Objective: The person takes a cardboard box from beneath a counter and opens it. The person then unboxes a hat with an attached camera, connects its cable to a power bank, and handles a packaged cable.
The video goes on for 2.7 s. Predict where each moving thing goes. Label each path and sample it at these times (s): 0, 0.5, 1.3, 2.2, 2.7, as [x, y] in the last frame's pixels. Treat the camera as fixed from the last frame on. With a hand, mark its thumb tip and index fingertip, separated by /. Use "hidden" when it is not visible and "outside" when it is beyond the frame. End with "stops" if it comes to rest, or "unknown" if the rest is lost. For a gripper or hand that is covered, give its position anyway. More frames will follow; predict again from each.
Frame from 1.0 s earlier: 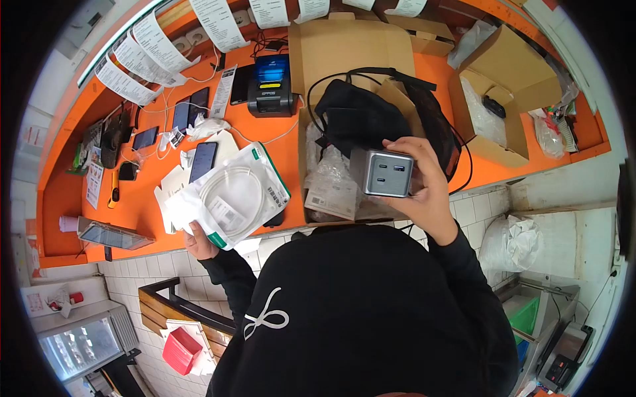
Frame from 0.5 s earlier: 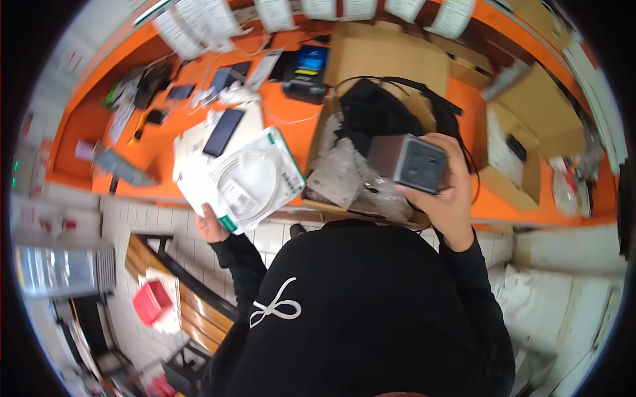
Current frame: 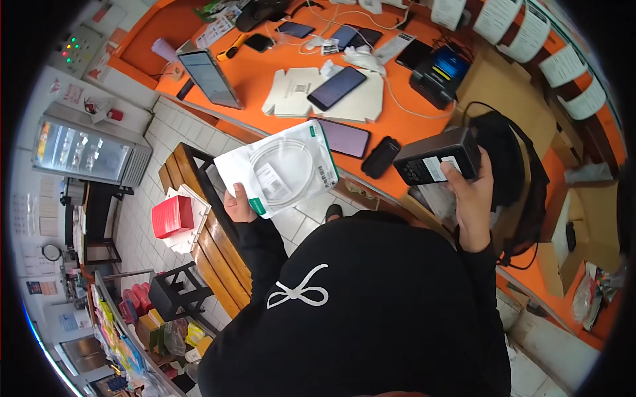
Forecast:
white cable in a white and green pouch: [278, 169] [224, 145] [259, 92] [246, 71] [248, 70]
dark gray power bank: [437, 158] [379, 111] hidden [319, 58] hidden
left hand: [234, 184]/[237, 168] [187, 158]/[193, 147] [216, 90]/[228, 84] [217, 81]/[224, 57] [229, 83]/[231, 47]
right hand: [445, 163]/[459, 142] [371, 113]/[392, 104] [317, 80]/[346, 56] [302, 81]/[292, 80] [283, 42]/[289, 22]

